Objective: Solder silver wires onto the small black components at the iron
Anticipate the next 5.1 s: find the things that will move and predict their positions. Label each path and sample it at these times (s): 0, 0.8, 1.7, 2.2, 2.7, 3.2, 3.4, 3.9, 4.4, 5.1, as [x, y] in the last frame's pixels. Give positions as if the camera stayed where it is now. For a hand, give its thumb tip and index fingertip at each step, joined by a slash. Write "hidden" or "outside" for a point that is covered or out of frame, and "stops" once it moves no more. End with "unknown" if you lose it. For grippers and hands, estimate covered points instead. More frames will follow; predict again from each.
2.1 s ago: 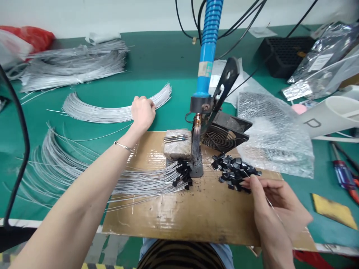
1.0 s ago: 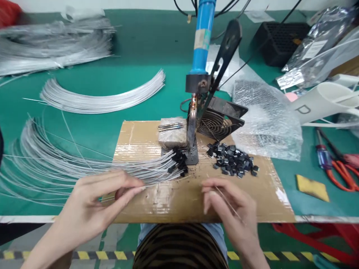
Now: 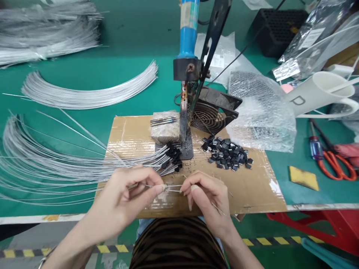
thin solder wire: [212, 204] [206, 195] [210, 188] [208, 186] [209, 185] [210, 184] [210, 184] [209, 184] [209, 185] [214, 183]
pair of silver wires: [107, 151] [103, 160] [102, 154] [103, 155] [102, 155] [101, 155] stops
left hand: [164, 184]/[160, 196] [168, 184]/[170, 190] [175, 173]/[175, 179] [177, 174]/[175, 182] [176, 176]/[175, 184] [176, 174]/[175, 183] [175, 174]/[175, 181] [175, 174]/[177, 177] [175, 172]/[177, 177] [175, 176]/[177, 180]
right hand: [186, 188]/[181, 196] [180, 184]/[185, 196] [187, 173]/[180, 172] [184, 175]/[180, 174] [185, 174]/[182, 177] [187, 172]/[182, 176] [186, 171]/[182, 175] [187, 170]/[181, 172] [183, 172]/[179, 174] [186, 173]/[184, 179]

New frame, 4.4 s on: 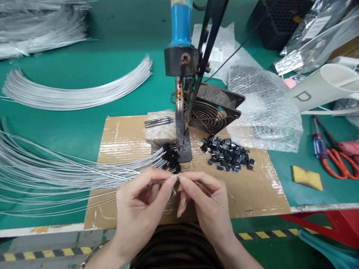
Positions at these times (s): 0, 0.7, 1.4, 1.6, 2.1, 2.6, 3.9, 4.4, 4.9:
thin solder wire: [209, 194] [215, 191] [212, 193] [210, 194] [236, 193] [249, 191] [224, 199] [213, 191] [211, 184]
pair of silver wires: [87, 164] [88, 161] [88, 163] [90, 163] [93, 164] [95, 163] [98, 157] [98, 156] [99, 149]
small black component: hidden hidden hidden hidden [209, 163] [209, 163] [186, 174] [182, 163] [181, 151]
left hand: [172, 179]/[174, 184] [173, 182]/[175, 187] [173, 182]/[175, 184] [173, 180]/[174, 182] [172, 179]/[172, 181] [171, 177]/[171, 181] [177, 176]/[179, 182] [174, 163]/[174, 168] [174, 154]/[174, 159]
right hand: [181, 179]/[177, 181] [184, 180]/[182, 187] [186, 178]/[182, 180] [190, 177]/[182, 179] [214, 160]/[214, 160] [214, 168]/[216, 167] [204, 171]/[186, 162] [205, 169]/[203, 184] [192, 163]/[195, 172]

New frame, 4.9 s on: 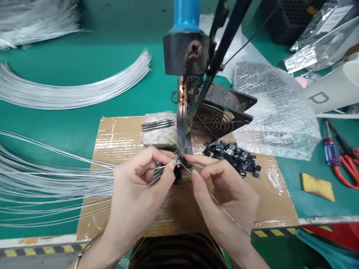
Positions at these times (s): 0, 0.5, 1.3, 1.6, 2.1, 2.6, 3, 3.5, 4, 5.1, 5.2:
thin solder wire: [217, 202] [220, 202] [220, 204] [220, 204] [217, 206] [214, 206] [214, 209] [213, 208] [213, 208] [210, 208] [210, 208]
pair of silver wires: [87, 160] [87, 159] [84, 160] [84, 160] [83, 160] [82, 160] [81, 160] [79, 159] [78, 160] stops
right hand: [194, 174]/[199, 186] [195, 171]/[200, 183] [193, 174]/[198, 185] [194, 174]/[198, 185] [193, 174]/[197, 186] [190, 179]/[194, 185] [189, 179]/[193, 184] [189, 179]/[192, 183] [188, 178]/[192, 182] [187, 177]/[189, 179] [187, 177]/[189, 180]

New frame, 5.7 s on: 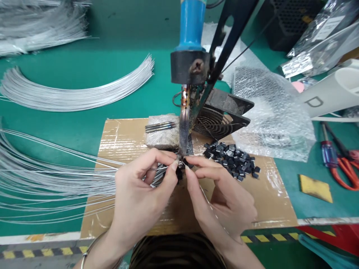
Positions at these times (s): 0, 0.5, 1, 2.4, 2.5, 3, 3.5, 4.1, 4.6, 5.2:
thin solder wire: [210, 205] [210, 205] [211, 205] [265, 185] [263, 184] [262, 185] [216, 214] [221, 210] [220, 216] [224, 207]
pair of silver wires: hidden hidden hidden hidden hidden [41, 109] [62, 162] [79, 182] [75, 171] [87, 175]
left hand: [175, 164]/[179, 169] [175, 164]/[179, 170] [175, 164]/[179, 169] [122, 93]/[120, 94] [119, 92]/[117, 94] [88, 97]/[85, 100] [111, 187]/[101, 196] [122, 190]/[114, 201] [174, 198]/[177, 205] [180, 187]/[177, 196]
right hand: [190, 174]/[190, 177] [191, 173]/[190, 178] [189, 175]/[190, 176] [275, 174]/[246, 167] [273, 173]/[246, 167] [275, 174]/[245, 168] [183, 199]/[182, 212] [184, 198]/[189, 212] [182, 196]/[186, 211] [200, 184]/[188, 197]

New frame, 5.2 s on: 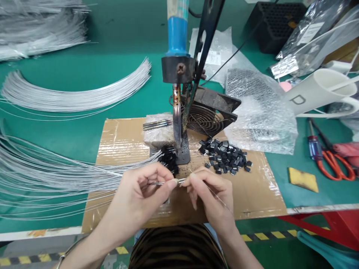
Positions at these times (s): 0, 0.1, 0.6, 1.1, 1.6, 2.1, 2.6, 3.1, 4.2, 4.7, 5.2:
left hand: [176, 179]/[173, 188] [175, 179]/[172, 186] [175, 178]/[171, 186] [172, 179]/[172, 187] [174, 181]/[172, 189] [174, 180]/[171, 189] [175, 182]/[172, 191] [173, 180]/[172, 189] [177, 182]/[175, 195] [173, 182]/[172, 186] [172, 183]/[173, 188]
right hand: [193, 176]/[183, 188] [209, 170]/[185, 182] [193, 173]/[181, 178] [183, 182]/[178, 181] [183, 181]/[180, 186] [184, 181]/[181, 185] [185, 180]/[183, 188] [186, 179]/[182, 186] [190, 176]/[185, 183] [182, 184]/[178, 184] [183, 184]/[180, 186]

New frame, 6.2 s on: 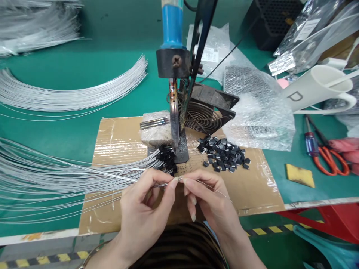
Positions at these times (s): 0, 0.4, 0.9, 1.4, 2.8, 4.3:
thin solder wire: [213, 190] [210, 194] [210, 194] [215, 192] [241, 196] [218, 191]
pair of silver wires: [87, 169] [87, 171] [87, 172] [88, 172] [90, 171] [95, 165]
small black component: [205, 164] [205, 164] [205, 164] [205, 164] [206, 166] [183, 174]
right hand: [186, 180]/[182, 185] [186, 181]/[182, 184] [185, 180]/[182, 183] [185, 182]/[183, 188] [204, 166]/[207, 167] [200, 171]/[184, 163]

